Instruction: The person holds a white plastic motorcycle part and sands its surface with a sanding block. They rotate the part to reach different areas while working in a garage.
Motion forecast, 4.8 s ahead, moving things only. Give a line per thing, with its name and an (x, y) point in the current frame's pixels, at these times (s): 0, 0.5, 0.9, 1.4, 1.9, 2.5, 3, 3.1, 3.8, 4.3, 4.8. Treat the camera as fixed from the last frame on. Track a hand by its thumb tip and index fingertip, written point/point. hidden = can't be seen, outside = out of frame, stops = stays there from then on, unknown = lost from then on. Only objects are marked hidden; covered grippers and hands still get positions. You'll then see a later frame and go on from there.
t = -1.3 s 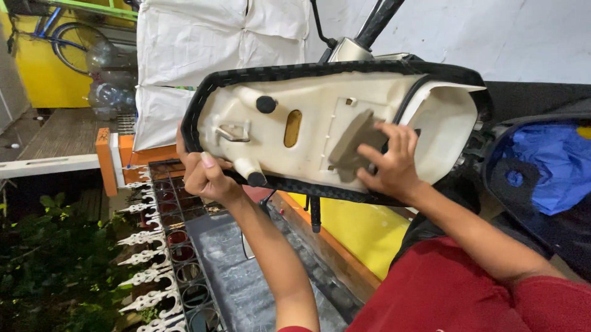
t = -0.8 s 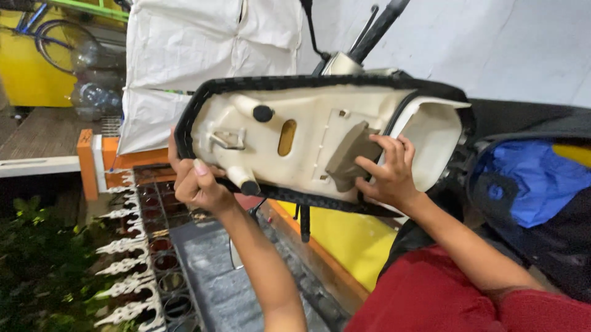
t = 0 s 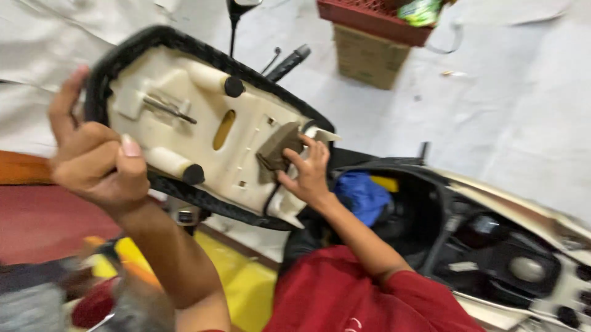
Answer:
motorcycle seat with white plastic underside: (217, 129) (174, 145) (161, 162) (190, 156) (238, 139) (263, 136) (293, 134) (297, 136) (295, 137) stops
brown folded sanding pad: (279, 149) (273, 162) (279, 157) (275, 159) (286, 169) (298, 149) (315, 139) (306, 156) (310, 137) (305, 152) (297, 164)
left hand: (131, 137)/(136, 138) (140, 179)/(143, 178) (125, 183)/(125, 185) (108, 180)/(123, 182) (126, 160)/(149, 163) (127, 155)/(155, 161) (158, 152)/(178, 160) (163, 151)/(179, 162) (151, 150)/(172, 166) (159, 148)/(177, 162) (163, 151)/(180, 162)
right hand: (280, 172)/(286, 151) (278, 183)/(283, 161) (281, 176)/(289, 156) (279, 182)/(283, 162) (291, 188)/(294, 170) (299, 174)/(308, 155) (308, 167)/(320, 149) (304, 181)/(316, 163) (305, 168)/(318, 148) (304, 179)/(314, 158) (301, 185)/(308, 167)

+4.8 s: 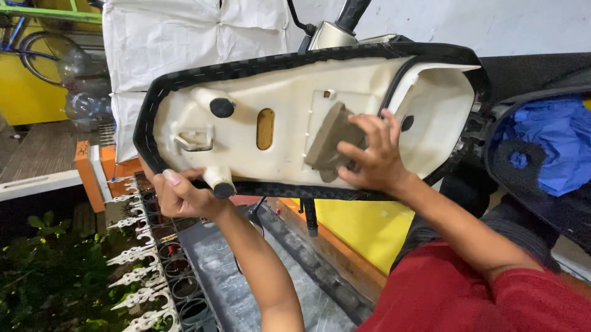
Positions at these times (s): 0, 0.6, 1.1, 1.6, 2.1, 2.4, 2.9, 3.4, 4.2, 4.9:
motorcycle seat with white plastic underside: (305, 124) (304, 123) (303, 128) (294, 129) (291, 128) (292, 128) (291, 126) (289, 132) (264, 138) (249, 124)
brown folded sanding pad: (334, 140) (343, 120) (337, 141) (340, 144) (340, 131) (337, 148) (338, 133) (338, 116) (349, 127) (347, 115)
left hand: (168, 172)/(198, 168) (166, 171)/(198, 166) (166, 174)/(199, 169) (166, 172)/(197, 169) (168, 171)/(198, 167) (166, 171)/(198, 168) (164, 170)/(195, 168) (166, 172)/(197, 168) (177, 174)/(203, 167) (226, 167)/(237, 174)
right hand: (342, 162)/(346, 144) (344, 152)/(352, 133) (347, 164)/(349, 148) (349, 165)/(348, 150) (351, 156)/(351, 139) (346, 169)/(345, 153) (346, 159)/(349, 142) (345, 144)/(349, 129) (359, 152)/(357, 133) (345, 142)/(355, 120)

